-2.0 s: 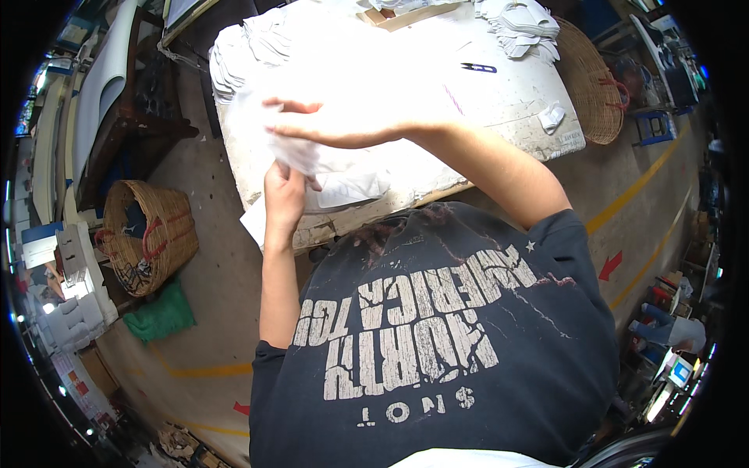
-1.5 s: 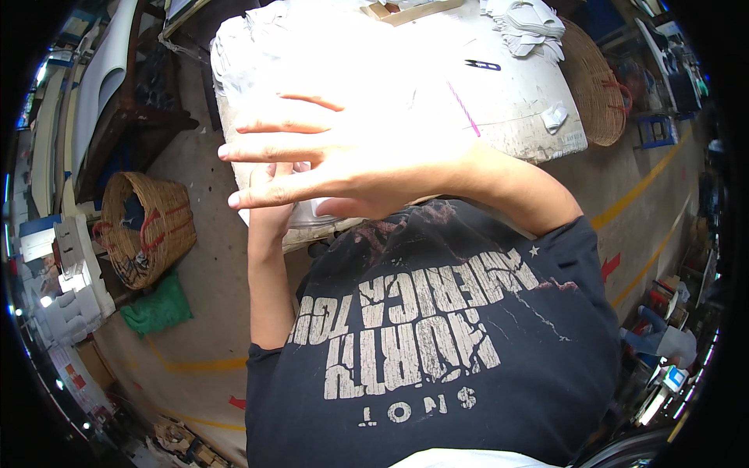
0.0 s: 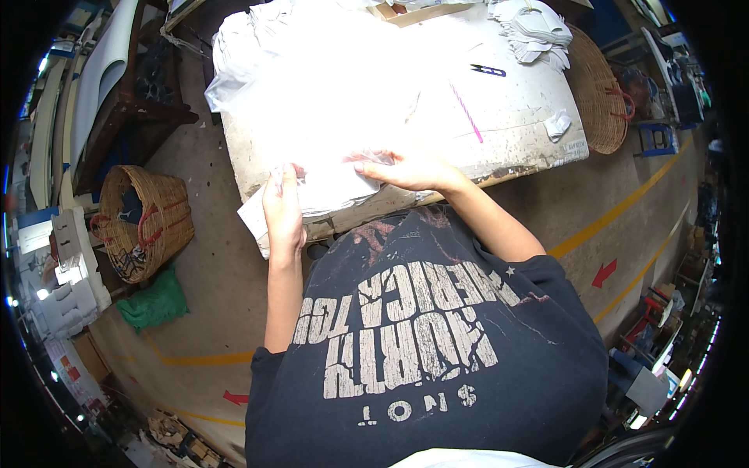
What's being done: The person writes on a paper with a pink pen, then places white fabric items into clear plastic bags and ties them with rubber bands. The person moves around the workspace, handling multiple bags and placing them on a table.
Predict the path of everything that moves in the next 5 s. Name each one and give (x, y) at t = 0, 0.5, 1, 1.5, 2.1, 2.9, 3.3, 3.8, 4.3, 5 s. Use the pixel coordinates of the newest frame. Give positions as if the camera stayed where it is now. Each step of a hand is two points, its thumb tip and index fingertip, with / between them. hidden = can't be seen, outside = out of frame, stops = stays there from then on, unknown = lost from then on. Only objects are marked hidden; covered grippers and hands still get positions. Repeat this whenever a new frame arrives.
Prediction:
clear plastic bag of white fabric pieces: (331, 181) (337, 192) (341, 196) (356, 188) (342, 179) (350, 179) (350, 193) (344, 192) (335, 214) (337, 220)
left hand: (285, 167)/(299, 170) (287, 167)/(300, 169) (312, 166)/(314, 168) (339, 174)/(325, 147) (322, 147)/(341, 143) (304, 164)/(320, 170) (321, 170)/(329, 160) (349, 201)/(342, 182) (334, 232)/(323, 197) (302, 198)/(309, 184)
right hand: (354, 170)/(347, 148) (354, 182)/(342, 183) (350, 169)/(346, 191) (337, 156)/(327, 133) (340, 129)/(292, 98) (352, 160)/(342, 144) (343, 178)/(339, 169) (338, 203)/(342, 153) (324, 201)/(320, 185) (327, 210)/(320, 191)

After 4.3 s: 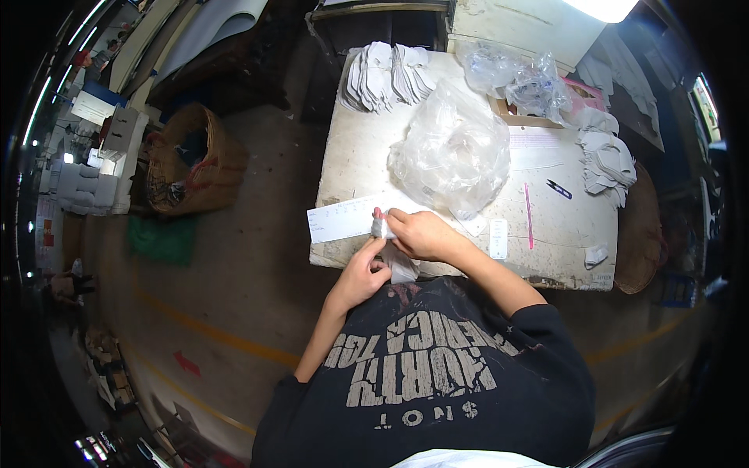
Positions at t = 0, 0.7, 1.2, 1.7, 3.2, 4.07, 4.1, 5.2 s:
clear plastic bag of white fabric pieces: (396, 255) (425, 268) (441, 268) (417, 276) (425, 271) (417, 267) (417, 267) (517, 237)
left hand: (389, 269)/(392, 237) (383, 229)/(396, 221) (402, 230)/(392, 225) (400, 194)/(398, 205) (402, 224)/(404, 224) (383, 226)/(381, 221) (384, 228)/(382, 222) (348, 185)/(353, 182)
right hand: (391, 241)/(394, 226) (397, 249)/(395, 231) (416, 223)/(419, 215) (407, 243)/(412, 230) (411, 232)/(421, 224) (394, 234)/(402, 224) (395, 234)/(403, 224) (519, 218)/(514, 203)

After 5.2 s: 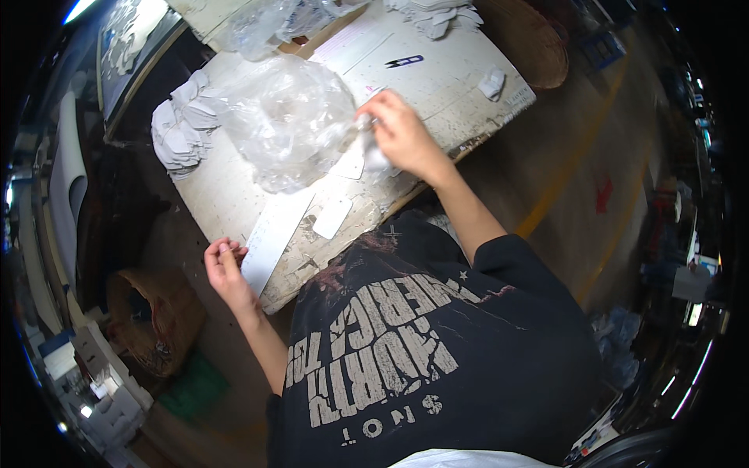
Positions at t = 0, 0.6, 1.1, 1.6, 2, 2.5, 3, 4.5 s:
clear plastic bag of white fabric pieces: (377, 152) (406, 98) stops
clear plastic bag: hidden hidden hidden (318, 107) (321, 96) (344, 99) (270, 145) (295, 240)
small bundle of white fabric pieces: (493, 83) (493, 83) (493, 83) (493, 83) (493, 83) (493, 83) (501, 87) (372, 206)
left hand: (224, 244)/(226, 238) (310, 184)/(307, 156) (316, 189)/(316, 170) (318, 191)/(320, 169) (314, 187)/(317, 167) (297, 169)/(268, 137) (230, 211)/(213, 187) (352, 209)/(349, 202)
right hand: (377, 127)/(359, 119) (287, 92)/(273, 86) (306, 117)/(306, 96) (330, 121)/(326, 103) (319, 59)/(320, 61) (424, 46)/(400, 42) (474, 78)/(490, 66) (392, 170)/(401, 148)

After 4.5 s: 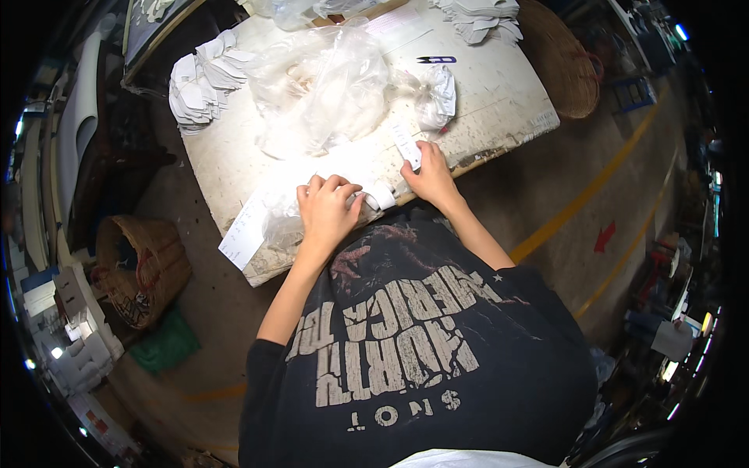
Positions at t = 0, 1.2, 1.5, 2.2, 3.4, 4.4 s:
clear plastic bag: (293, 216) (297, 223) (297, 223) (295, 222) (293, 229) (304, 229)
small bundle of white fabric pieces: (377, 197) (377, 205) (377, 204) (372, 198) (331, 184) (313, 186)
small white paper label: (406, 146) (389, 194) (384, 194) (379, 190) (335, 189) hidden
left hand: (356, 196)/(354, 189) (361, 193)/(358, 189) (362, 192)/(357, 187) (360, 191)/(357, 187) (221, 230)/(214, 229) (278, 231)/(271, 189)
right hand: (404, 164)/(417, 144) (412, 211)/(403, 182) (398, 213)/(395, 184) (377, 206)/(385, 180) (344, 182)/(319, 179) (307, 200)/(287, 180)

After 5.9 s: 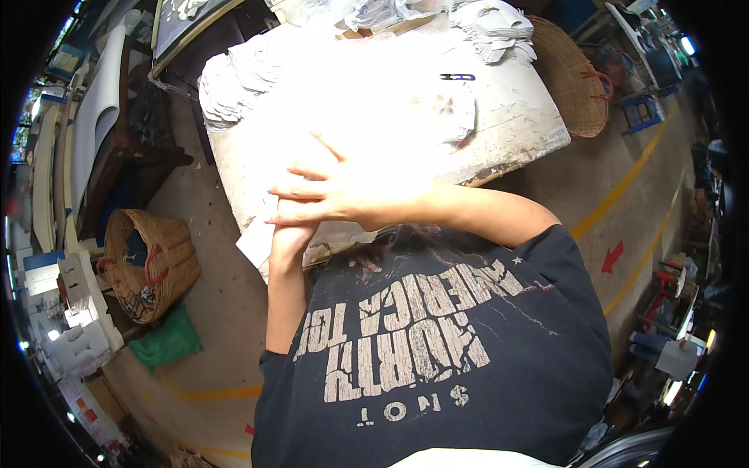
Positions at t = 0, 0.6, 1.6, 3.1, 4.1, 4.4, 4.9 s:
clear plastic bag: (328, 232) (328, 214) (327, 205) (344, 234) (328, 238) (339, 234) (338, 235)
left hand: (308, 186)/(318, 169) (311, 222)/(321, 208) (331, 257)/(336, 202) (332, 239)/(339, 233) (314, 197)/(313, 193) (320, 204)/(324, 195) (323, 224)/(322, 207)
right hand: (330, 213)/(271, 220) (333, 168)/(333, 165) (334, 222)/(340, 188) (346, 205)/(330, 203) (338, 229)/(321, 208) (334, 211)/(331, 192) (336, 209)/(334, 195)

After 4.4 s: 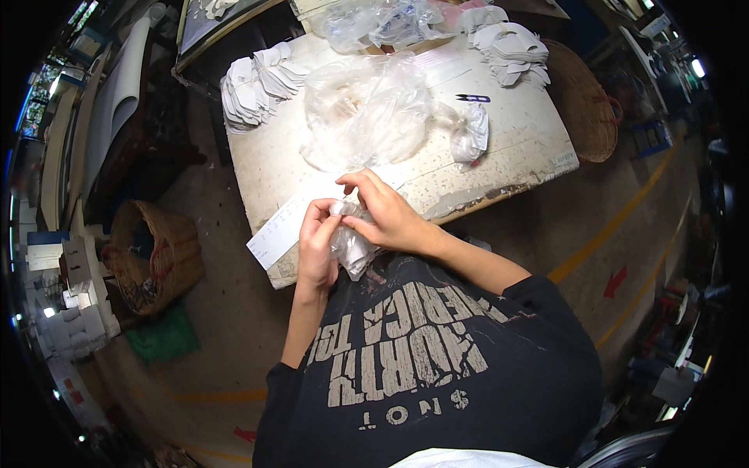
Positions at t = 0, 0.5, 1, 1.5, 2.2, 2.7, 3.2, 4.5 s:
clear plastic bag: (351, 242) (350, 242) (318, 269) (309, 285) (315, 282) (331, 255) (379, 211) (456, 190)
left hand: (335, 212)/(339, 204) (336, 231)/(337, 214) (305, 255)/(298, 244) (287, 264)/(292, 261) (302, 270)/(299, 264) (318, 238)/(317, 234) (372, 191)/(369, 192) (324, 135)/(319, 133)
right hand: (348, 219)/(347, 201) (350, 218)/(349, 204) (317, 253)/(317, 238) (303, 263)/(305, 250) (306, 270)/(308, 258) (328, 240)/(331, 229) (383, 191)/(383, 181) (524, 66)/(520, 41)

